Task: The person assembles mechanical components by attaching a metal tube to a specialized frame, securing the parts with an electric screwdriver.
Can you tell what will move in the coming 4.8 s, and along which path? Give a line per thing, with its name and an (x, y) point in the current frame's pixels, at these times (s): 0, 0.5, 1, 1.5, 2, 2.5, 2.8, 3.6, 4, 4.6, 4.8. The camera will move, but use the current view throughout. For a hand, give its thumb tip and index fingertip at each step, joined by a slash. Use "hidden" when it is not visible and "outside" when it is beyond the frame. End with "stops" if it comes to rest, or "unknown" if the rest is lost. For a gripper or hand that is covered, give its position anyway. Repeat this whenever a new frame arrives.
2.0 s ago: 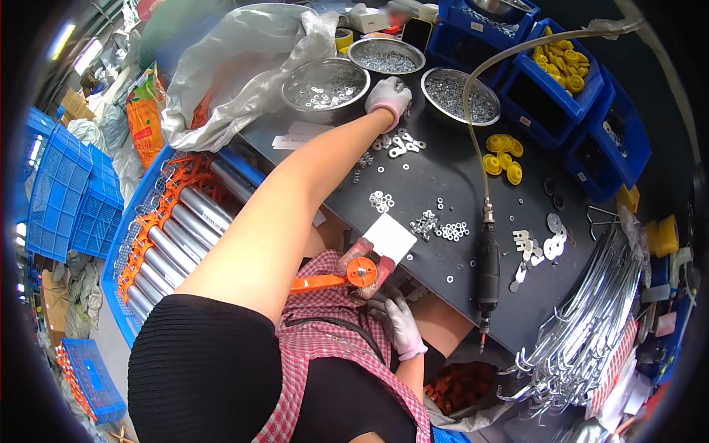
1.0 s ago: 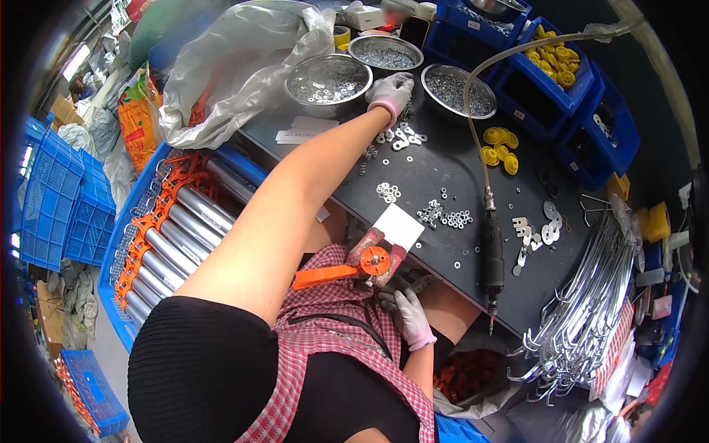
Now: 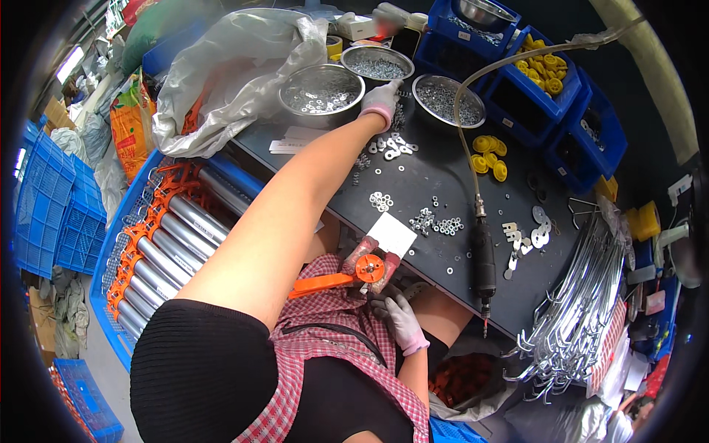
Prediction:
orange lever with round hub: (343, 278) (343, 278) (343, 278) (307, 290) (315, 298) (314, 298) (319, 298) (324, 302) hidden hidden hidden
bunch of flat metal tabs: (516, 241) (516, 241) (516, 241) (516, 241) (516, 241) (511, 246) (502, 276) (508, 287) stops
left hand: (396, 98)/(399, 84) (391, 94)/(400, 82) (398, 121)/(407, 108) (374, 297)/(405, 285) (370, 292)/(391, 274) (368, 286)/(385, 275) (369, 282)/(386, 271) (371, 289)/(385, 281) (368, 291)/(377, 283) (353, 293)/(359, 286) (348, 294)/(357, 286)
right hand: (387, 298)/(385, 286) (392, 299)/(390, 288) (398, 303)/(397, 293) (532, 296)/(523, 279) (533, 225)/(542, 218) (507, 240)/(510, 231) (502, 275)/(506, 267) (563, 213)/(566, 211) (587, 129)/(596, 128) (582, 126)/(598, 124) (590, 133)/(594, 131)

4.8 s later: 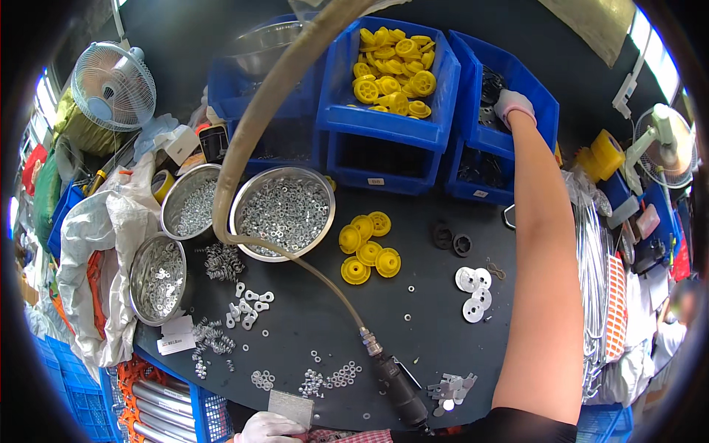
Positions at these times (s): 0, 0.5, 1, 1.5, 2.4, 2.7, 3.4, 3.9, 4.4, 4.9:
handful of metal discs: (501, 109) (530, 102) (469, 289) (454, 305) (453, 314) stops
handful of black plastic rings: hidden hidden hidden hidden hidden hidden hidden (387, 149) (453, 227) (452, 254)
left hand: outside/(295, 439) outside/(302, 439) outside/(300, 439) outside/(300, 439) outside/(305, 441) outside/(305, 442) outside/(310, 440) outside/(309, 442) outside/(302, 441) (295, 439)/(301, 438)
right hand: (501, 107)/(505, 100) (537, 97)/(535, 82) (477, 283)/(474, 262) (463, 296)/(460, 276) (475, 249)/(483, 229) (473, 275)/(477, 263) (373, 160)/(382, 133) (382, 157)/(376, 140) (465, 226)/(473, 204) (482, 218)/(486, 204)

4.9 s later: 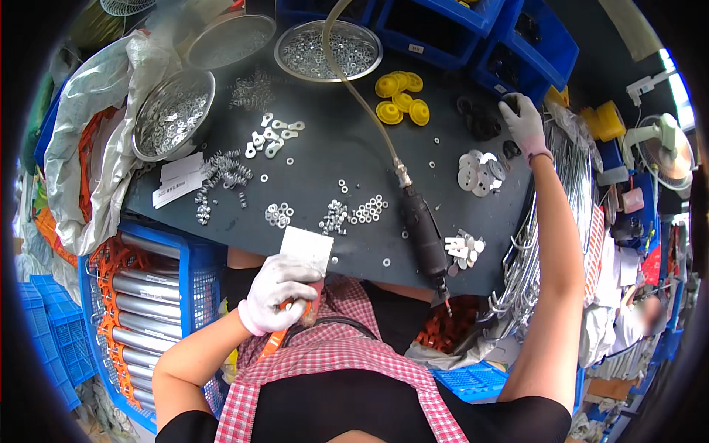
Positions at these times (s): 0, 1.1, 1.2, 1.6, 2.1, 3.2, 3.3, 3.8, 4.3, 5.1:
orange lever with round hub: (280, 331) (291, 331) (291, 331) (291, 331) (291, 331) (291, 331) (291, 331) (291, 331) (291, 331) (297, 334)
black plastic ring: hidden hidden hidden hidden hidden (511, 353) hidden hidden hidden (418, 366)
small coil spring: hidden hidden hidden hidden hidden hidden hidden (271, 291) (289, 289) (308, 286)
left hand: (301, 301)/(311, 296) (268, 269)/(259, 235) (259, 221)/(257, 196) (260, 97)/(264, 91) (249, 102)/(250, 85) (240, 72)/(240, 56) (227, 89)/(228, 71) (276, 299)/(278, 280) (267, 294)/(267, 281) (312, 296)/(306, 285)
right hand: (500, 105)/(503, 98) (473, 162)/(471, 156) (481, 157)/(476, 149) (471, 166)/(475, 160) (505, 104)/(509, 99) (527, 345)/(502, 336) (453, 382)/(441, 370) (417, 332)/(419, 334) (451, 314)/(443, 317) (450, 348)/(441, 329)

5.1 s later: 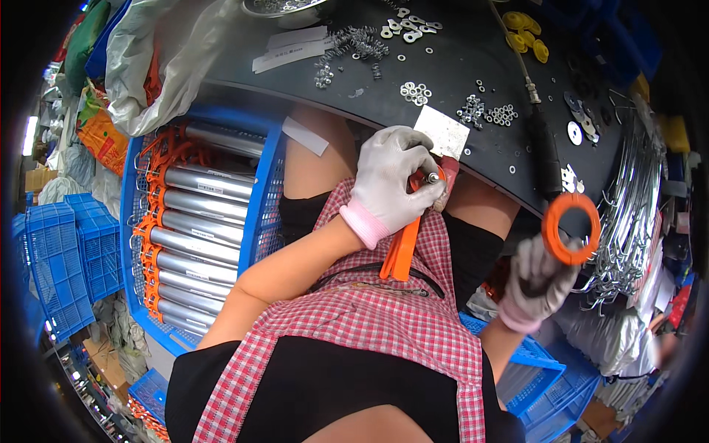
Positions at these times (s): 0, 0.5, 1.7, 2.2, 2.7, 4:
orange lever with round hub: (408, 230) (410, 223) (399, 230) (397, 232) (394, 232) (397, 244)
orange ring housing with handle: (569, 230) (446, 183) (410, 207) (407, 211) (407, 211) (421, 201)
black plastic ring: (534, 285) hidden (436, 184) (430, 188) (431, 181) (423, 193)
left hand: (437, 188)/(432, 174) (429, 236)/(436, 147) (418, 201)/(428, 159) (411, 204)/(419, 162) (418, 207)/(423, 157) (421, 231)/(412, 196)
right hand: (570, 267)/(565, 244) (457, 225)/(457, 210) (448, 202)/(453, 194) (436, 200)/(453, 157) (429, 202)/(445, 163) (582, 145)/(589, 141)

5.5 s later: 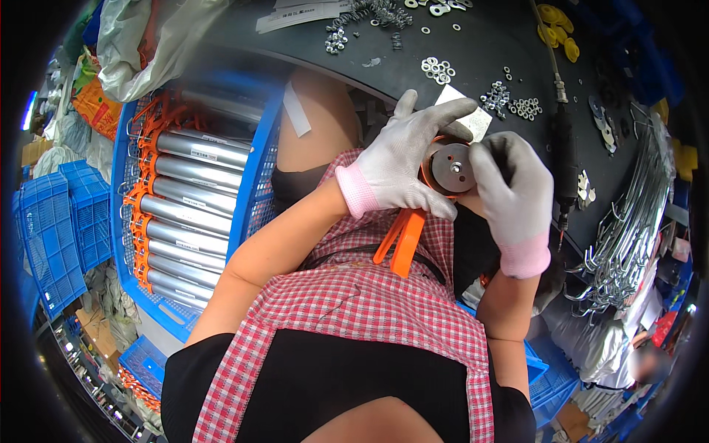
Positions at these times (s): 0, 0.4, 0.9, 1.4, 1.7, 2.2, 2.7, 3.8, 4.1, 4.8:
black power screwdriver: (565, 157) (563, 139) (643, 279) (645, 292) (619, 307) (614, 295) (608, 274) (606, 259) (596, 241) (577, 235)
orange lever with round hub: (399, 227) (401, 232) (379, 265) stops
orange ring housing with handle: (438, 186) (442, 180) (403, 260) (403, 260) (403, 260) (403, 260) (403, 260) (447, 174) (450, 180) (453, 187)
round metal disc with holes: (454, 168) (443, 168) (437, 159) hidden hidden hidden hidden (450, 169) (455, 176) (459, 181)
left hand: (446, 225)/(464, 104) (448, 231)/(460, 104) (480, 95)/(477, 80) (511, 140)/(522, 151) (471, 145)/(498, 159) (485, 143)/(496, 154) (479, 146)/(480, 141) (439, 249)/(453, 191) (435, 265)/(455, 196) (436, 208)/(441, 182)
right hand: (481, 153)/(487, 151) (556, 151)/(578, 132) (653, 299)/(669, 213) unknown

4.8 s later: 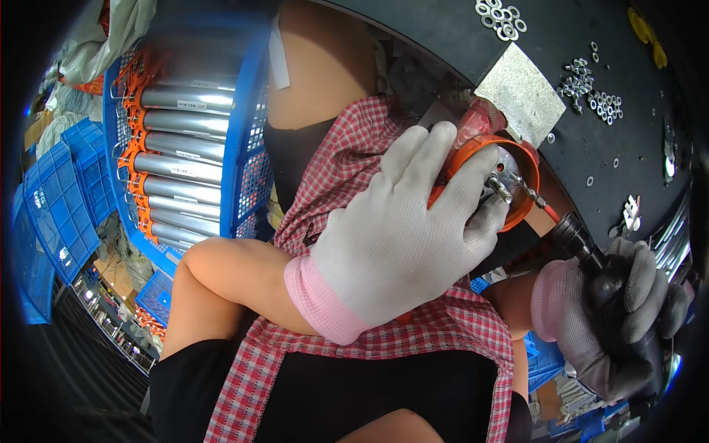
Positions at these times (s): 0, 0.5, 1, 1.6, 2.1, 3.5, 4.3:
black power screwdriver: (612, 305) (611, 316) (640, 279) (628, 372) (622, 385) (623, 323) (666, 317)
orange lever with round hub: (374, 297) (374, 297) (374, 297) (374, 297) (374, 297) (396, 247) (403, 246)
orange ring housing with handle: (493, 188) (499, 185) (509, 179) (477, 184) (477, 184) (501, 177) (504, 170)
round metal disc with holes: (502, 177) (508, 172) (512, 163) (489, 173) (489, 173) (504, 164) (508, 158)
left hand: (465, 210)/(479, 179) (482, 204)/(485, 157) (490, 190)/(487, 153) (560, 56)/(560, 33) (588, 143)/(582, 106) (511, 202)/(550, 89) (515, 192)/(540, 99)

